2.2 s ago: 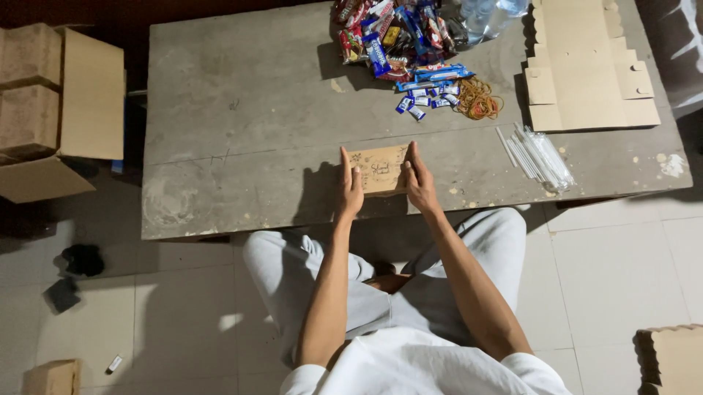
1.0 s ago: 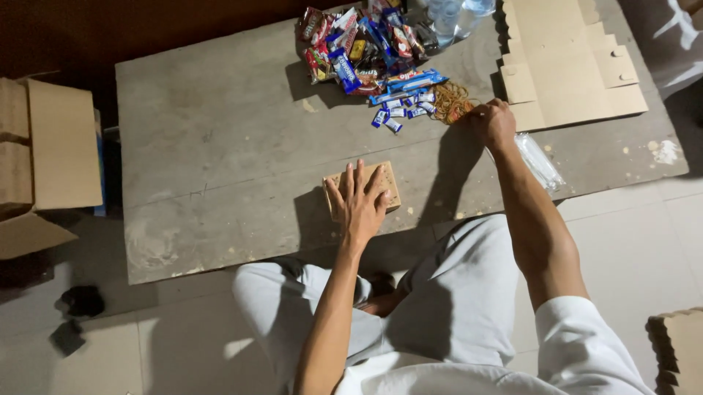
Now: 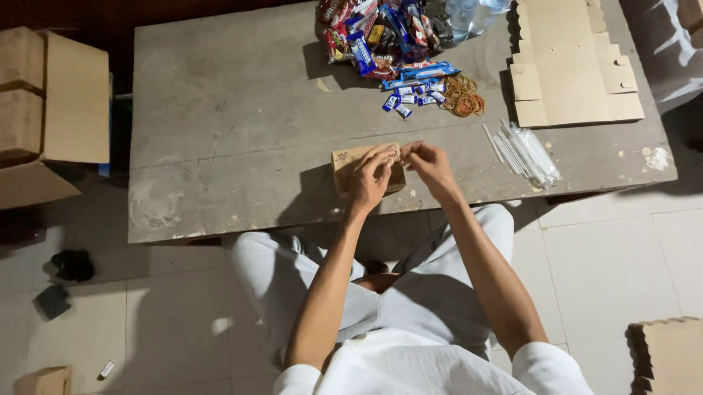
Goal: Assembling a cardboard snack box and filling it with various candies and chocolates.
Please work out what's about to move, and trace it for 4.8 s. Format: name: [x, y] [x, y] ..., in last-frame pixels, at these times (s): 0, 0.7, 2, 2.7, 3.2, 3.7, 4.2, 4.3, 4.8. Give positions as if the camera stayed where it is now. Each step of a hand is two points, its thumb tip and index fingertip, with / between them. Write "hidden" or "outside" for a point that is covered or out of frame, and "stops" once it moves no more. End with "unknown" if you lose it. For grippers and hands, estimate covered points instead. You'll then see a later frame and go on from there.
small printed cardboard snack box: [367, 169] [367, 169] [367, 169] [358, 171] [355, 168] [355, 169] [356, 180] [357, 186] [374, 178]
thin rubber band: [401, 160] hidden hidden hidden hidden hidden [355, 182] [355, 188] [376, 178]
left hand: [388, 161]/[396, 151] [369, 213]/[356, 202] [371, 192]/[380, 148] [359, 190]/[373, 147] [358, 187]/[368, 148] [363, 194]/[368, 149] [374, 171]/[366, 138] [375, 166]/[371, 141] [352, 147]/[349, 143]
right hand: [406, 156]/[401, 153] [456, 195]/[466, 221] [386, 141]/[393, 157] [378, 145]/[394, 160] [373, 145]/[388, 159] [382, 145]/[383, 164] [376, 167]/[382, 160] [378, 179]/[378, 164] [393, 165]/[392, 159]

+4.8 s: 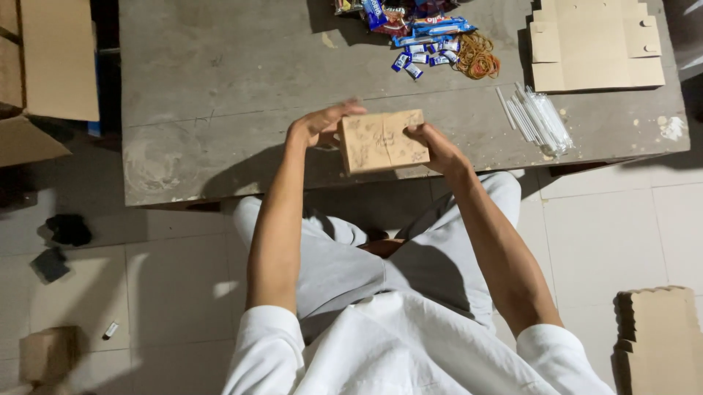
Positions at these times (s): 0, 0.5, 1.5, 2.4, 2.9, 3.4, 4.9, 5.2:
left hand: [363, 106]/[358, 103] [341, 125]/[372, 133] [338, 125]/[326, 121] [386, 153]/[370, 125] [392, 153]/[375, 116] [387, 158]/[383, 107] [372, 129]/[356, 102] [381, 134]/[359, 103]
right hand: [405, 127]/[402, 122] [413, 104]/[408, 109] [403, 111]/[403, 114] [402, 111]/[405, 104] [404, 113]/[406, 104] [403, 112]/[405, 103] [413, 115]/[416, 107] [414, 115]/[414, 106]

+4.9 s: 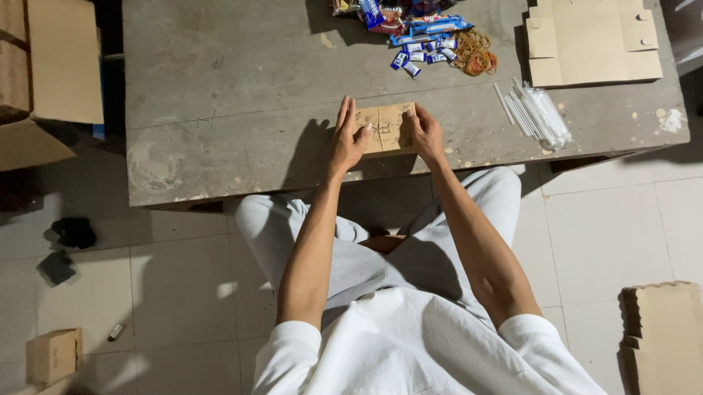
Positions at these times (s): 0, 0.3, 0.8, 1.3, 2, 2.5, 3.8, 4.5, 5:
small printed cardboard snack box: [382, 129] [383, 130] [373, 129] [324, 107] [209, 84] [196, 84] [197, 84] [199, 86] [191, 88]
thin rubber band: [379, 127] [380, 128] [370, 127] [312, 103] [189, 73] [173, 74] [173, 74] [177, 75] hidden
left hand: [369, 124]/[353, 98] [378, 129]/[356, 98] [338, 112]/[336, 105] [297, 151]/[299, 149] [318, 165]/[311, 147] [321, 165]/[314, 152] [326, 162]/[315, 148] [324, 158]/[313, 141] [311, 151]/[301, 135]
right hand: [409, 109]/[413, 102] [410, 109]/[411, 100] [406, 106]/[403, 99] [347, 85]/[351, 79] [221, 57]/[229, 48] [209, 63]/[216, 51] [205, 59]/[217, 52] [213, 68]/[221, 57] [293, 119]/[286, 106]

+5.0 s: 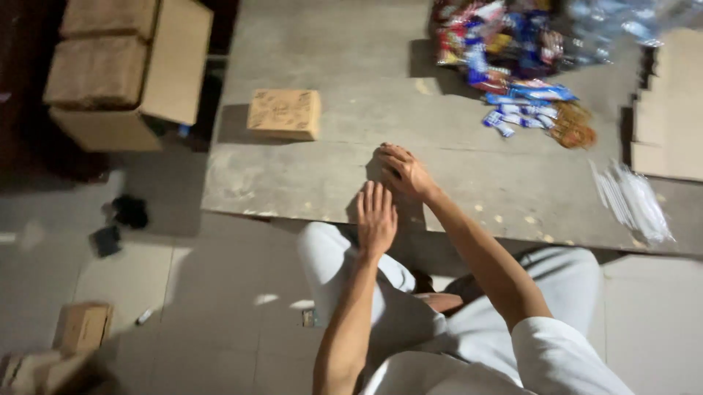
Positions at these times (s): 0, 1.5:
flat unfolded cardboard box blank: [676, 110] outside
left hand: [395, 207]/[390, 190] [415, 204]/[410, 183]
right hand: [383, 170]/[380, 157] [678, 132]/[677, 130]

